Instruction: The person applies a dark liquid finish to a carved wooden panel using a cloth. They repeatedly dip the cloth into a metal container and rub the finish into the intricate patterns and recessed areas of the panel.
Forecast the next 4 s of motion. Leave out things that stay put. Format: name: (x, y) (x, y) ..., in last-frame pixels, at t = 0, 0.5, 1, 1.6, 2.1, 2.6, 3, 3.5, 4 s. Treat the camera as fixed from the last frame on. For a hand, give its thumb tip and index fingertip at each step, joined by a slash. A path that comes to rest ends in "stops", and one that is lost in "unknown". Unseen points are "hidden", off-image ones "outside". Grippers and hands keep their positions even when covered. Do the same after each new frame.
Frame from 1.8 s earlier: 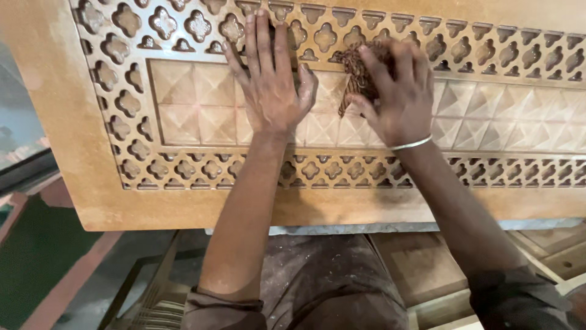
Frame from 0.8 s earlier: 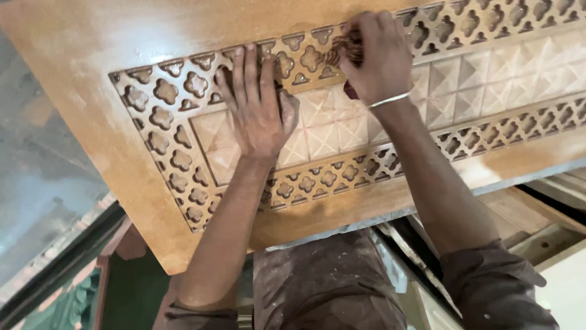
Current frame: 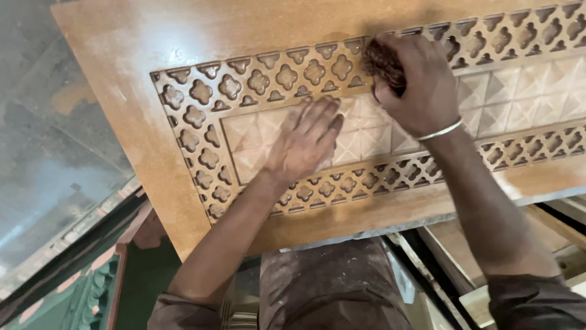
dark stained patterned cloth: (385, 64) (329, 80) (302, 92) (304, 88) (338, 67) (332, 74) (329, 54) (541, 67) (537, 65)
left hand: (331, 138)/(337, 117) (273, 132)/(268, 110) (271, 128)/(261, 101) (272, 124)/(258, 97) (273, 126)/(259, 99) (277, 134)/(252, 98) (290, 128)/(272, 93) (304, 123)/(288, 90) (415, 94)/(414, 58)
right hand: (373, 73)/(376, 33) (335, 99)/(322, 70) (305, 101)/(304, 71) (300, 96)/(308, 84) (330, 88)/(344, 50) (354, 91)/(332, 62) (339, 78)/(321, 48) (550, 75)/(543, 47) (543, 83)/(539, 56)

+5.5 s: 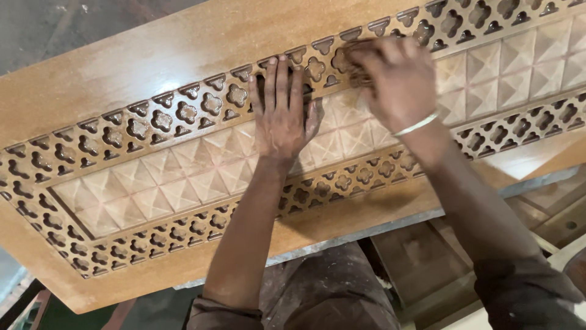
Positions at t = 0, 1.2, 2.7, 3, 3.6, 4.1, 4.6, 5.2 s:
dark stained patterned cloth: (360, 62) (348, 75) (370, 51) (320, 54) (324, 41) (331, 36) (330, 46) (356, 46)
right hand: (361, 90)/(357, 55) (346, 96)/(342, 71) (371, 61)/(365, 37) (331, 69)/(313, 41) (330, 44)/(317, 28) (328, 46)/(325, 30) (339, 48)/(333, 32) (357, 60)/(355, 39)

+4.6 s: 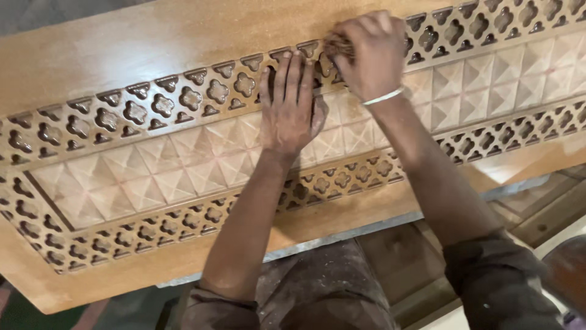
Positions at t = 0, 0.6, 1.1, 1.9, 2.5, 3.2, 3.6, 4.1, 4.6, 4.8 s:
dark stained patterned cloth: (339, 48) (364, 52) (346, 63) (342, 65) (350, 62) (368, 60) (369, 73) (351, 69) (346, 67) (353, 74)
left hand: (315, 99)/(307, 62) (311, 89)/(302, 59) (306, 83)/(292, 47) (304, 84)/(288, 49) (302, 84)/(288, 48) (306, 84)/(291, 48) (306, 86)/(290, 50) (308, 86)/(293, 48) stops
right hand: (347, 51)/(345, 35) (362, 66)/(364, 45) (326, 60)/(333, 42) (334, 44)/(327, 35) (346, 39)/(344, 32) (368, 42)/(365, 34) (366, 54)/(362, 41) (350, 61)/(356, 49) (341, 69)/(352, 55) (358, 67)/(357, 56)

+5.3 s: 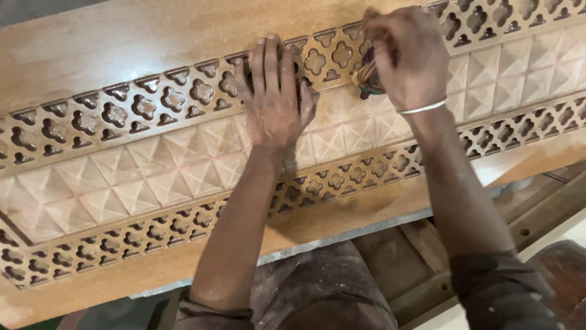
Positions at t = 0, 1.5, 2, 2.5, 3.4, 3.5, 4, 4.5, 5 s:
dark stained patterned cloth: (371, 66) (398, 74) (386, 47) (383, 62) (371, 60) (375, 61) (429, 53) (412, 61) (405, 67)
left hand: (301, 82)/(284, 45) (343, 82)/(335, 42) (346, 86)/(336, 46) (346, 85)/(337, 46) (354, 88)/(352, 42) (355, 84)/(354, 38) (352, 75)/(347, 27) (352, 81)/(348, 36) (350, 83)/(346, 39)
right hand: (368, 39)/(366, 27) (406, 76)/(400, 62) (373, 48)/(384, 42) (372, 46)/(378, 39) (387, 58)/(387, 38) (383, 58)/(384, 39) (436, 36)/(445, 11) (415, 39)/(412, 31) (415, 46)/(417, 34)

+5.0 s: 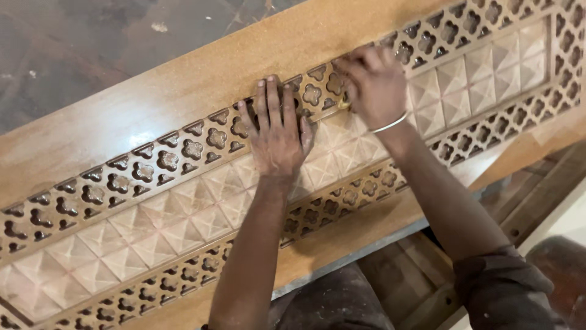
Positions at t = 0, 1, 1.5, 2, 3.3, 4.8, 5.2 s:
dark stained patterned cloth: (346, 90) (409, 73) (407, 83) (395, 79) (409, 96) (394, 100) (395, 105)
left hand: (303, 118)/(286, 84) (349, 121)/(336, 90) (347, 121)/(333, 91) (354, 126)/(334, 93) (344, 127)/(321, 98) (352, 124)/(332, 92) (353, 131)/(342, 101)
right hand: (348, 70)/(345, 61) (415, 47)/(414, 44) (397, 82)/(401, 57) (400, 66)/(407, 53) (415, 91)/(403, 70) (386, 87)/(389, 84) (386, 95)/(384, 89)

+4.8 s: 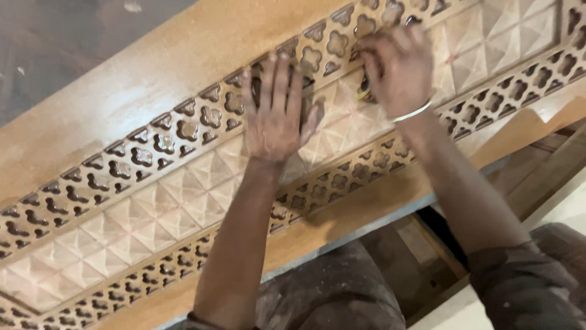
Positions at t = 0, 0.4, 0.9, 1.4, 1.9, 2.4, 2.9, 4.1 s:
dark stained patterned cloth: (367, 73) (368, 80) (421, 53) (424, 56) (421, 61) (418, 65) (443, 51) (473, 5)
left hand: (318, 101)/(295, 64) (321, 108)/(308, 73) (320, 107)/(307, 73) (321, 105)/(308, 70) (322, 106)/(309, 70) (315, 104)/(304, 69) (313, 111)/(292, 63) (317, 122)/(318, 88)
right hand: (359, 57)/(361, 53) (358, 67)/(355, 60) (422, 49)/(426, 38) (431, 39)/(438, 34) (430, 36)/(429, 34) (425, 43)/(426, 39) (433, 61)/(467, 27) (476, 7)/outside

